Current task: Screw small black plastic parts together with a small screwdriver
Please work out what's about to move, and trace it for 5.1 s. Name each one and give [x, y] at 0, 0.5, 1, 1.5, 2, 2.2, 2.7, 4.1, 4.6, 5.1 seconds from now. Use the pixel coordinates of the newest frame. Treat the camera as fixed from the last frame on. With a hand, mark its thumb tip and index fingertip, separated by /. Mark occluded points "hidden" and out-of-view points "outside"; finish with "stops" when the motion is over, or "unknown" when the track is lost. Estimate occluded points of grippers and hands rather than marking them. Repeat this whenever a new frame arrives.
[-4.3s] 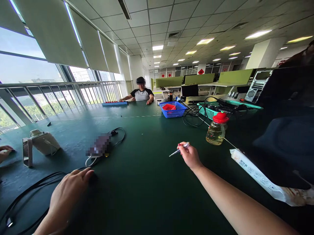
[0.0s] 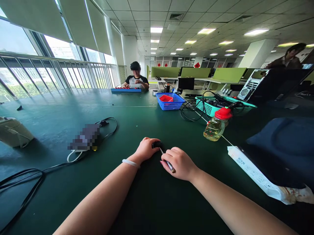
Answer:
small silver screwdriver: [168, 163] [170, 161] [176, 151] [177, 144] [179, 144] [179, 144] [181, 143] [170, 155] [169, 159] [167, 162]
right hand: [163, 160]/[164, 163] [165, 157]/[165, 161] [169, 148]/[170, 153] [177, 138]/[176, 143] [178, 139]/[177, 142] [178, 138]/[178, 142] [180, 138]/[180, 142] [166, 156]/[167, 154] [164, 157]/[162, 158] [163, 160]/[161, 163]

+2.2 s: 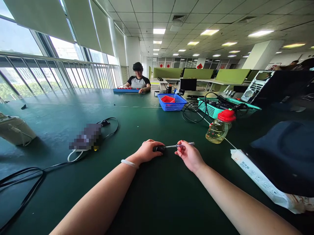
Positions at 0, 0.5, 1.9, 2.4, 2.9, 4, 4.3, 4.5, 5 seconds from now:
small silver screwdriver: [181, 146] [183, 144] [171, 157] [170, 160] [168, 164] [169, 161] [171, 161] [172, 158] [179, 147]
small black plastic insert: hidden hidden hidden hidden hidden hidden hidden [161, 141] [168, 142]
left hand: [161, 154]/[164, 145] [161, 154]/[164, 145] [157, 148]/[159, 142] [158, 149]/[160, 142] [158, 149]/[160, 142] [158, 149]/[161, 142] [159, 149]/[160, 142] [159, 149]/[159, 141] [159, 151]/[162, 142]
right hand: [180, 140]/[179, 144] [182, 140]/[181, 144] [167, 158]/[168, 156] [165, 159]/[163, 160] [164, 162]/[162, 165] [165, 159]/[164, 161] [166, 157]/[165, 160] [167, 155]/[166, 158] [174, 146]/[173, 146]

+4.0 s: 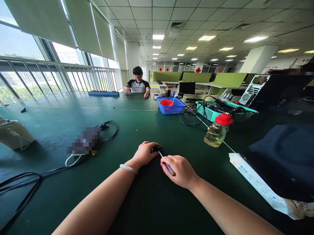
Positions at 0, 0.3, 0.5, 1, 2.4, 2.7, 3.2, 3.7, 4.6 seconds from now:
small silver screwdriver: [168, 166] [170, 165] [171, 162] [178, 151] [178, 151] [178, 154] [175, 157] [178, 152] [190, 143]
black plastic housing: [156, 149] [156, 149] [155, 148] [156, 150] [159, 152] [159, 154] [160, 154] [160, 155] [161, 157]
small black plastic insert: hidden hidden [160, 145] [166, 146] stops
left hand: [157, 153]/[159, 146] [158, 153]/[159, 146] [157, 153]/[158, 145] [158, 154]/[161, 146] [161, 159]/[163, 149] [162, 160]/[163, 149] [164, 161]/[164, 150] [162, 160]/[165, 150] [152, 148]/[154, 146]
right hand: [164, 163]/[162, 165] [165, 161]/[163, 164] [166, 160]/[165, 162] [172, 150]/[171, 150] [172, 147]/[174, 154] [173, 150]/[174, 156] [170, 153]/[171, 159] [174, 148]/[174, 154] [185, 139]/[186, 141]

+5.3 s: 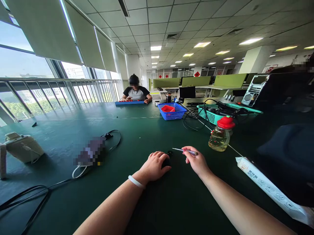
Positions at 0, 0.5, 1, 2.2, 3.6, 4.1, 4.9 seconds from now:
small silver screwdriver: [186, 151] [193, 151] [191, 152] [189, 156] [187, 157] stops
black plastic housing: [166, 163] [162, 159] [166, 163] [77, 175] [75, 188] stops
glossy black plastic cover: hidden hidden hidden [84, 167] hidden hidden [60, 197]
left hand: [171, 168]/[170, 159] [165, 164]/[165, 151] [169, 167]/[170, 160] [80, 178]/[80, 173] [73, 188]/[78, 181] [77, 194]/[79, 178] [66, 196]/[62, 203]
right hand: [183, 148]/[182, 150] [191, 144]/[189, 150] [190, 145]/[188, 151] [188, 148]/[187, 154] [186, 150]/[184, 154] stops

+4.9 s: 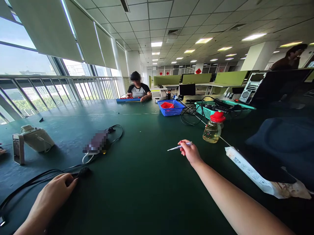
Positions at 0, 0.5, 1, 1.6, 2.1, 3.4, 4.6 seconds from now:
small silver screwdriver: [181, 146] [180, 147] [180, 146] [178, 144] [174, 146] [164, 166] [165, 165]
black plastic housing: [84, 173] [84, 170] [85, 172] [160, 150] [158, 147] stops
left hand: [78, 176]/[74, 183] [85, 171]/[84, 159] [88, 172]/[87, 164] [158, 153]/[163, 148] [158, 151]/[162, 142] stops
right hand: [179, 140]/[178, 145] [178, 140]/[178, 145] [178, 140]/[178, 145] [175, 141]/[174, 144] [171, 146]/[169, 146] [163, 165]/[163, 166] [163, 164]/[163, 166]

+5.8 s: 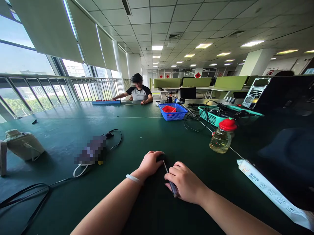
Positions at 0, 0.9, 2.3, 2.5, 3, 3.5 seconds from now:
small silver screwdriver: [171, 182] [172, 180] [173, 180] [173, 180] [177, 172] [176, 172]
right hand: [167, 182]/[168, 182] [168, 178]/[168, 181] [169, 175]/[169, 180] [169, 176]/[168, 180] [171, 169]/[169, 172] [171, 168]/[168, 171]

